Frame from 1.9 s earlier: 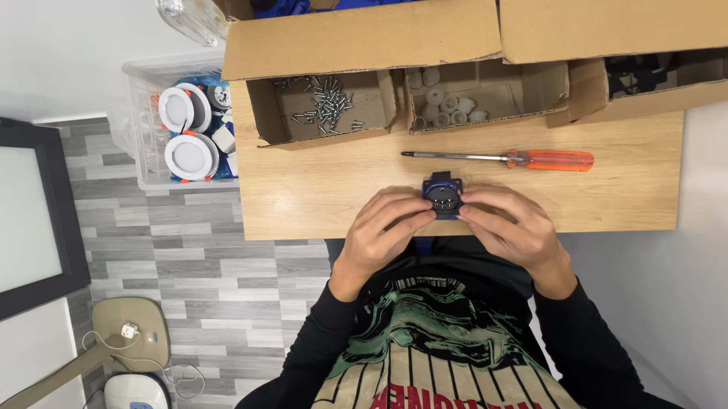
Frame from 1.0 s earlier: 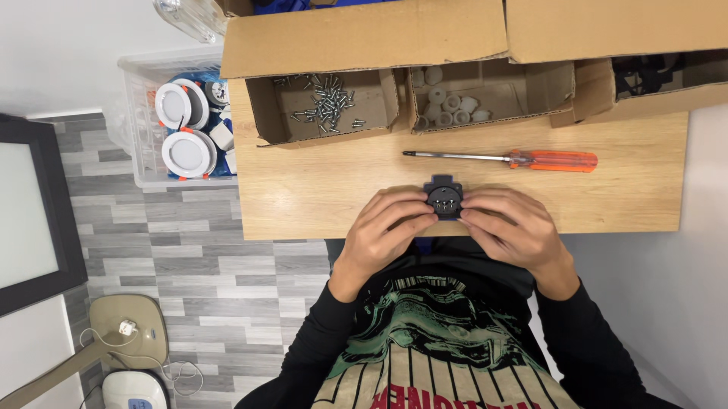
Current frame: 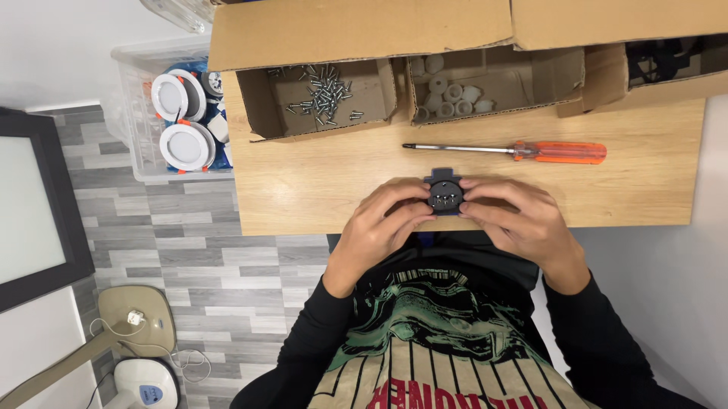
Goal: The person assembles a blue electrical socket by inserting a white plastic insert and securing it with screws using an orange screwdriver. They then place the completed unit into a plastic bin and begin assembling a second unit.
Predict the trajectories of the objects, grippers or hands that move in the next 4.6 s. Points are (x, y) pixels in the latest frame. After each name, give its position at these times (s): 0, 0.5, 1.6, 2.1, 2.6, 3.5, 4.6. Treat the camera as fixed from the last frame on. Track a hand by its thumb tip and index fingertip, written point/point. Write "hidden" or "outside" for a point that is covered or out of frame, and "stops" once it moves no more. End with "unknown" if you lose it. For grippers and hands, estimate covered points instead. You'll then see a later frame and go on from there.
blue socket cover with black core: (445, 192) (445, 194) (442, 197) (439, 201) (423, 203) (412, 203) (431, 221)
white socket housing: hidden hidden hidden hidden hidden (656, 54) (447, 214)
left hand: (432, 211)/(432, 208) (432, 214)/(432, 214) (442, 215)/(444, 169) (444, 217)/(443, 174) (432, 218)/(418, 184) (426, 220)/(409, 169) (441, 254)/(437, 216)
right hand: (465, 205)/(462, 209) (466, 204)/(462, 211) (466, 187)/(458, 186) (459, 195)/(457, 189) outside (614, 104)/outside (441, 237)/(435, 182)

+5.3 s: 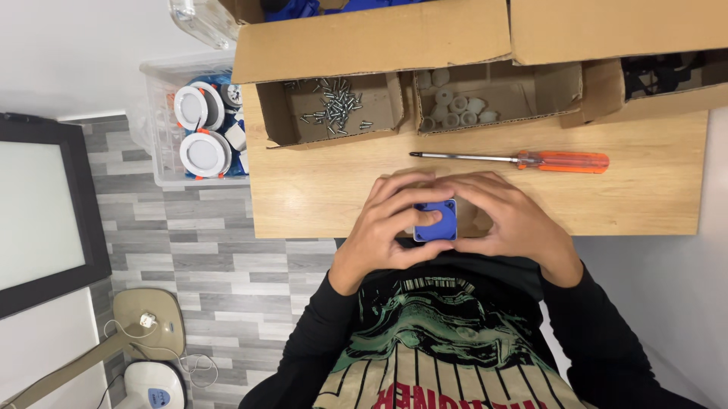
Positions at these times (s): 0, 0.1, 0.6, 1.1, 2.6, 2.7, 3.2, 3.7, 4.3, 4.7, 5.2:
blue socket cover with black core: (436, 220) (435, 219) (436, 224) (434, 220) (421, 199) (419, 200) (416, 203) (416, 218) (447, 237) (441, 215) (447, 214)
white socket housing: (449, 222) (448, 220) (419, 229) (419, 226) (411, 217) (409, 217) (438, 205) (434, 200) (458, 208) (421, 206) (425, 207)
small white plastic insert: hidden hidden hidden hidden (495, 181) (480, 189) (453, 202) (454, 208) hidden hidden hidden
orange-handled screwdriver: (527, 160) (527, 160) (527, 160) (527, 160) (527, 160) (527, 160) (527, 160) (527, 160) (527, 160) (526, 165) (571, 169)
left hand: (455, 245)/(441, 221) (456, 244)/(442, 220) (455, 250)/(437, 226) (433, 236)/(441, 215) (443, 217)/(431, 192) (442, 217)/(430, 190) (442, 222)/(426, 193) (442, 237)/(427, 216) (465, 233)/(463, 239) (458, 238)/(453, 211) (465, 237)/(457, 206)
right hand: (445, 241)/(440, 184) (446, 240)/(441, 183) (475, 261)/(445, 192) (437, 91)/(453, 110) (492, 198)/(500, 168) (482, 202)/(482, 182) (455, 208)/(450, 198) (449, 215)/(455, 204) (494, 213)/(478, 214) (541, 181)/(557, 150) (590, 189)/(640, 180)

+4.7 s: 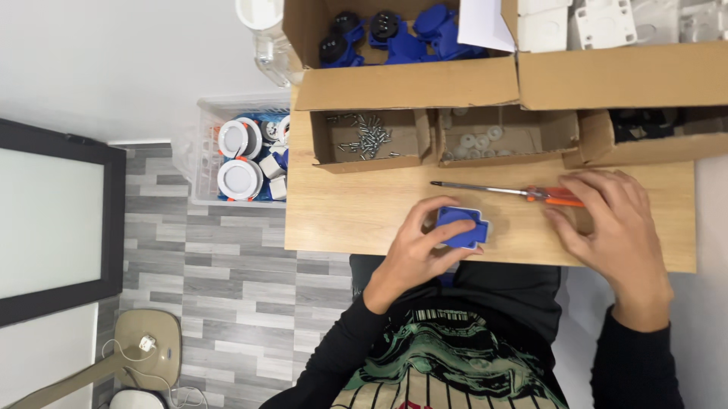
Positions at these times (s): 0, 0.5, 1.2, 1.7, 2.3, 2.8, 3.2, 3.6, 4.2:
white socket housing: (444, 218) (447, 220) (445, 221) (443, 222) (447, 230) stops
orange-handled screwdriver: (536, 194) (575, 199) (443, 130) (447, 123) (518, 143) (566, 195) (575, 204) (594, 205) (631, 244)
small silver screw: hidden hidden hidden (367, 120) (391, 133) (401, 190) (412, 200) (435, 214) (502, 248)
left hand: (475, 251)/(472, 224) (481, 252)/(475, 221) (481, 251)/(483, 222) (483, 252)/(481, 220) (433, 225)/(425, 196) (406, 198)/(401, 181) (413, 203)/(415, 193) (432, 214)/(432, 208) (480, 249)/(487, 230)
right hand: (550, 208)/(563, 181) (594, 217)/(636, 207) (468, 143)/(477, 128) (475, 133)/(488, 110) (571, 153)/(610, 133) (658, 205)/(679, 179) (664, 214)/(685, 182) (679, 202)/(714, 158) outside/(663, 200)

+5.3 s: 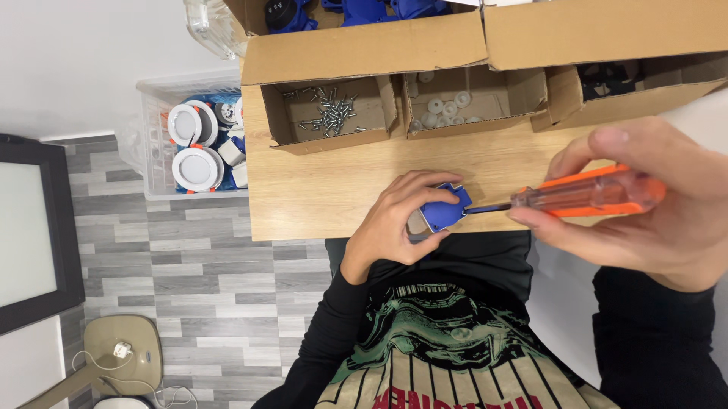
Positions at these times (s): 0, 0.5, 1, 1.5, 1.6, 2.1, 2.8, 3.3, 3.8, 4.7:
orange-handled screwdriver: (532, 202) (530, 216) (524, 207) (520, 221) (521, 213) (522, 216) (518, 219) (518, 221) (517, 219) (511, 229)
right hand: (523, 194)/(598, 124) (597, 228)/(589, 212) (491, 229)/(559, 180) (564, 210)/(498, 207) (547, 242)/(562, 186) (471, 252)/(550, 191) (500, 243)/(544, 216) (548, 243)/(523, 225) (496, 242)/(527, 197) (517, 256)/(515, 226)

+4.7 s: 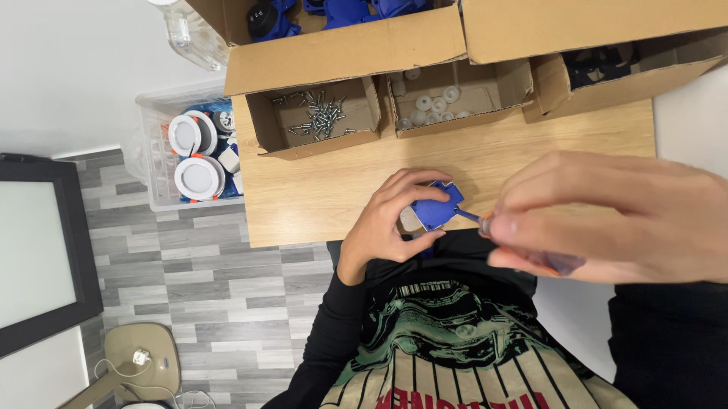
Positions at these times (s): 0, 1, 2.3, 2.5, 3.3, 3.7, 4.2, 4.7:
blue socket cover with black core: (437, 207) (437, 207) (438, 202) (439, 204) (439, 193) (429, 189) (434, 195) (434, 195)
white socket housing: (411, 218) (411, 219) (420, 218) (420, 213) (421, 205) (409, 192) (418, 205) (418, 205)
orange-handled screwdriver: (491, 227) (490, 232) (602, 160) (503, 118) (367, 94) (446, 137) (577, 209) (582, 233)
small silver screw: hidden hidden hidden hidden hidden (309, 111) (401, 182) (411, 215)
left hand: (448, 230)/(449, 200) (448, 228)/(448, 200) (444, 243)/(439, 192) (442, 240)/(435, 189) (433, 223)/(421, 180) (411, 222)/(394, 172) (398, 200)/(386, 169) (405, 212)/(410, 199)
right hand: (501, 254)/(492, 225) (470, 254)/(480, 218) (656, 179)/(629, 152) (569, 136)/(576, 98) (395, 111)/(409, 74) (506, 160)/(554, 130) (672, 260)/(670, 200) (681, 273)/outside

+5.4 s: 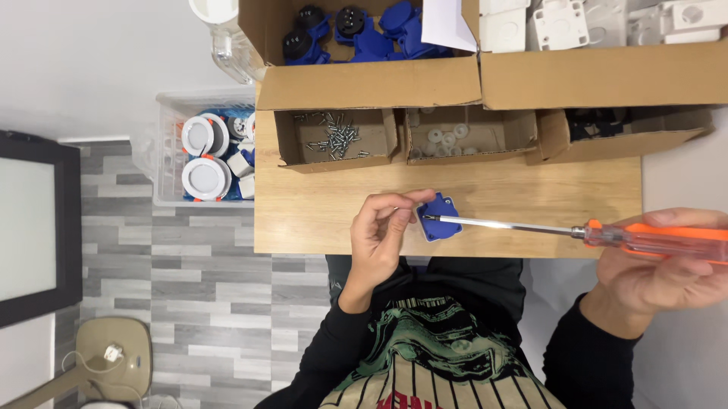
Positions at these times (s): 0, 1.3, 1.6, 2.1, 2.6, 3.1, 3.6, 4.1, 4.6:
blue socket cover with black core: (439, 217) (439, 217) (439, 217) (446, 216) (454, 221) stops
orange-handled screwdriver: (599, 234) (588, 261) (631, 269) (607, 219) (575, 188) (547, 195) (544, 190) (549, 199) (547, 197)
small silver screw: (422, 216) (418, 260) (432, 282) (492, 230) (488, 197) (491, 197) (494, 200) (501, 197) (500, 197)
left hand: (409, 211)/(411, 207) (422, 260)/(428, 255) (432, 289)/(439, 246) (450, 238)/(465, 210) (472, 249)/(467, 202) (466, 240)/(467, 203) stops
right hand: (708, 268)/outside (681, 276)/(719, 243) outside/(678, 238) (686, 229)/outside (640, 208)/(699, 137) (579, 217)/(566, 153) (498, 186)/(555, 139) (571, 227)/(560, 167) (488, 227)/(556, 164)

